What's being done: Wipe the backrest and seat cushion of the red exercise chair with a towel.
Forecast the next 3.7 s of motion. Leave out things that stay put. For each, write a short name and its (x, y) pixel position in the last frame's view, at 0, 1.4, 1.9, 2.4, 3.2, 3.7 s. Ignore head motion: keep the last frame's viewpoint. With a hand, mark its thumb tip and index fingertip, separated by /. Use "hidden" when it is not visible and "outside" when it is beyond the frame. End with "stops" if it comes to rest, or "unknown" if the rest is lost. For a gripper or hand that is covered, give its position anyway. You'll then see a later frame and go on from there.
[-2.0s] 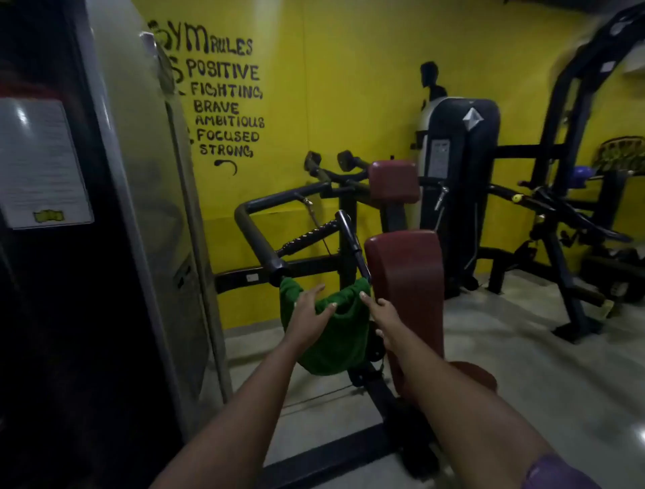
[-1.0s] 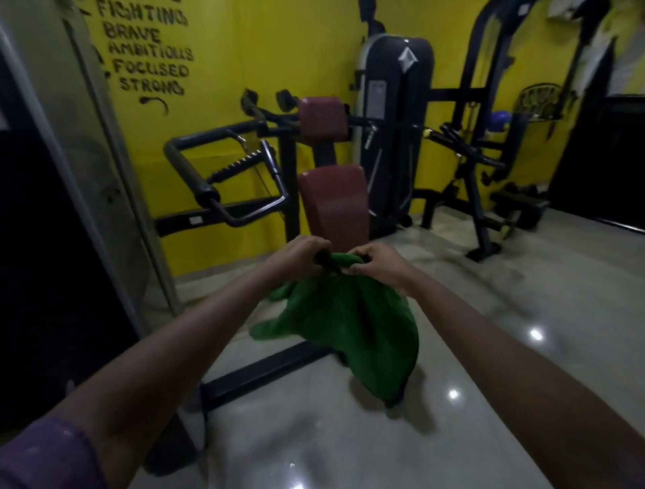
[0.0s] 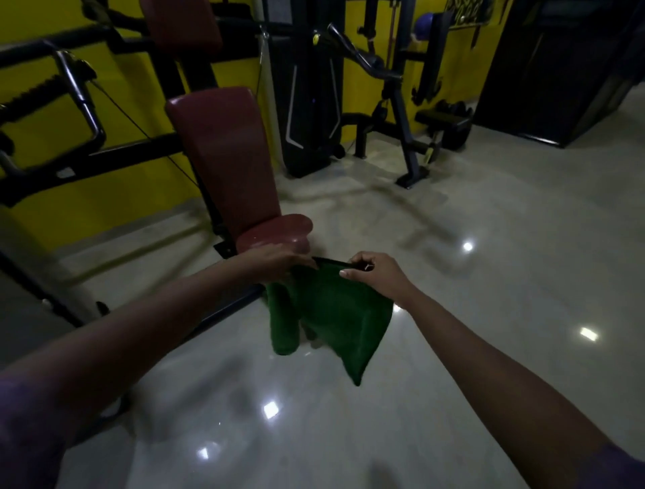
green and navy towel: (331, 305) (323, 213) (306, 222) (285, 215) (225, 162) (201, 93)
left hand: (294, 277)/(318, 262) (294, 208)/(291, 204) (294, 204)/(289, 218) (275, 202)/(265, 203) (192, 140)/(194, 145) (162, 101)/(168, 107)
right hand: (339, 274)/(346, 273) (320, 186)/(316, 181) (315, 198)/(315, 205) (291, 186)/(298, 194) (229, 145)/(239, 147) (188, 97)/(193, 79)

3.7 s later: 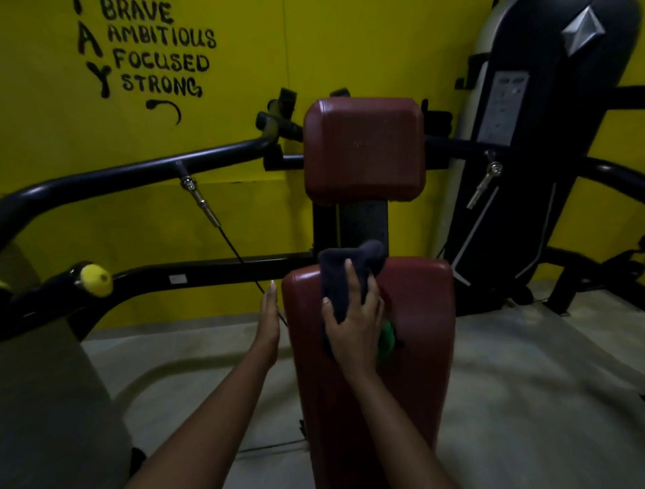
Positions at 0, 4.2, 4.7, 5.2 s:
green and navy towel: (351, 292) hidden hidden (408, 457)

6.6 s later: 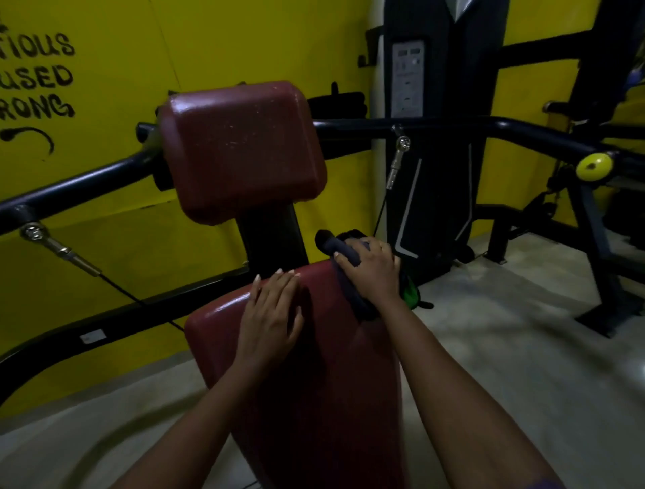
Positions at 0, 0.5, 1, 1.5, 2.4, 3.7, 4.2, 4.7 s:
green and navy towel: (365, 274) (394, 342) (397, 361) (402, 442) (412, 471) (187, 441) (205, 372) (228, 436)
left hand: (303, 306)/(300, 276) (353, 335)/(354, 291) (362, 384)/(376, 346) (366, 412)/(383, 375) (384, 467)/(396, 431) (155, 404)/(136, 414) (193, 340)/(183, 347) (211, 394)/(224, 397)
right hand: (339, 251)/(349, 241) (394, 325)/(397, 322) (394, 343)/(398, 337) (402, 410)/(401, 405) (418, 440)/(416, 434) (245, 352)/(236, 325) (245, 339)/(223, 306) (251, 357)/(224, 332)

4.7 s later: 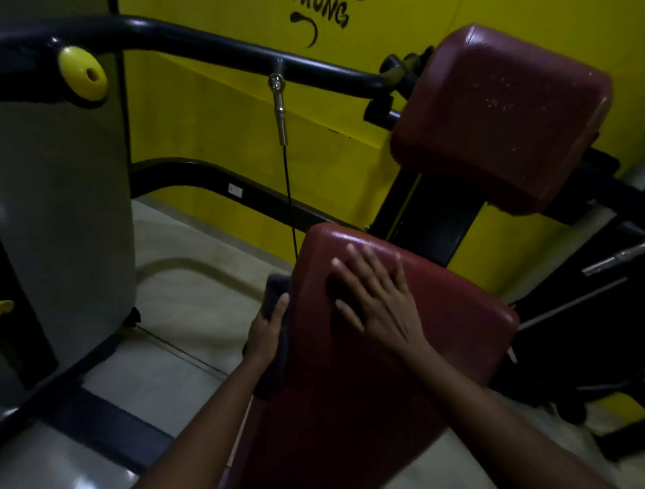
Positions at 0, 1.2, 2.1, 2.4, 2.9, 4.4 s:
green and navy towel: (273, 333) (237, 463) (230, 462) outside outside (499, 104)
left hand: (292, 293)/(288, 305) (240, 418)/(245, 426) (226, 419)/(233, 428) (252, 469)/(283, 469) (308, 446)/(328, 428) (435, 33)/(435, 83)
right hand: (339, 295)/(338, 257) (306, 431)/(284, 408) (273, 463)/(261, 423) outside/(270, 453) outside/(395, 446) (461, 63)/(493, 26)

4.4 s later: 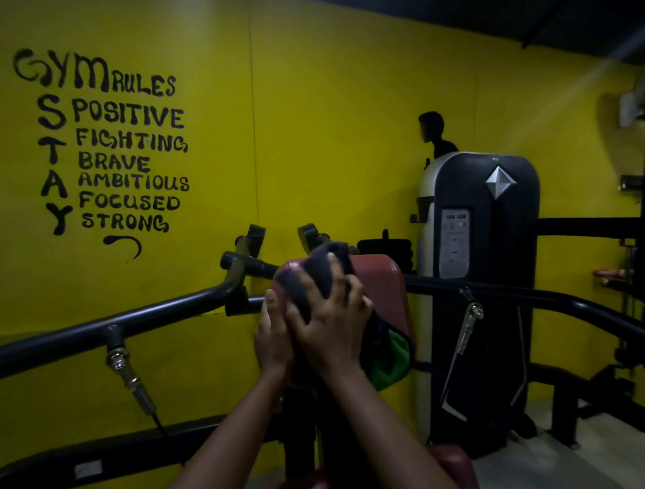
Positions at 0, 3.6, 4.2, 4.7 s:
green and navy towel: (343, 313) (376, 296) (385, 327) outside
left hand: (268, 288)/(282, 297) (267, 291)/(272, 293) (279, 291)/(275, 293) (257, 479)/(232, 462)
right hand: (298, 297)/(305, 264) (340, 273)/(349, 247) (363, 303)/(381, 280) outside/(375, 435)

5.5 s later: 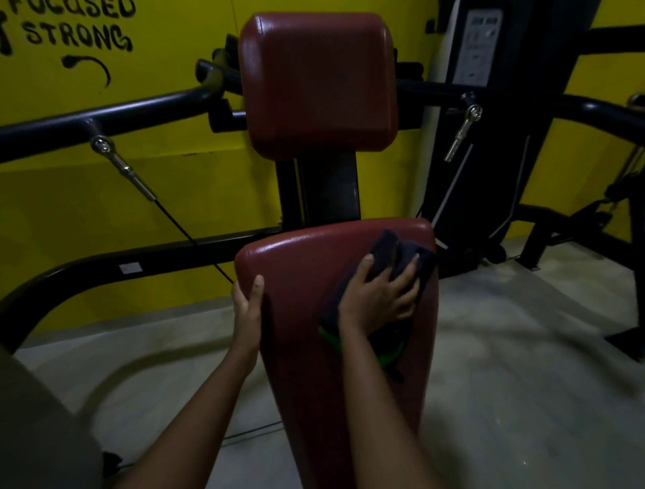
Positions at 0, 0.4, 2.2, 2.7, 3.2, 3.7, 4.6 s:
green and navy towel: (381, 297) (363, 343) outside outside outside outside outside
left hand: (263, 273)/(243, 269) (284, 326)/(259, 301) (306, 453)/(285, 432) outside outside outside outside
right hand: (353, 255)/(375, 248) (355, 321)/(377, 311) (374, 471)/(396, 464) outside outside outside outside

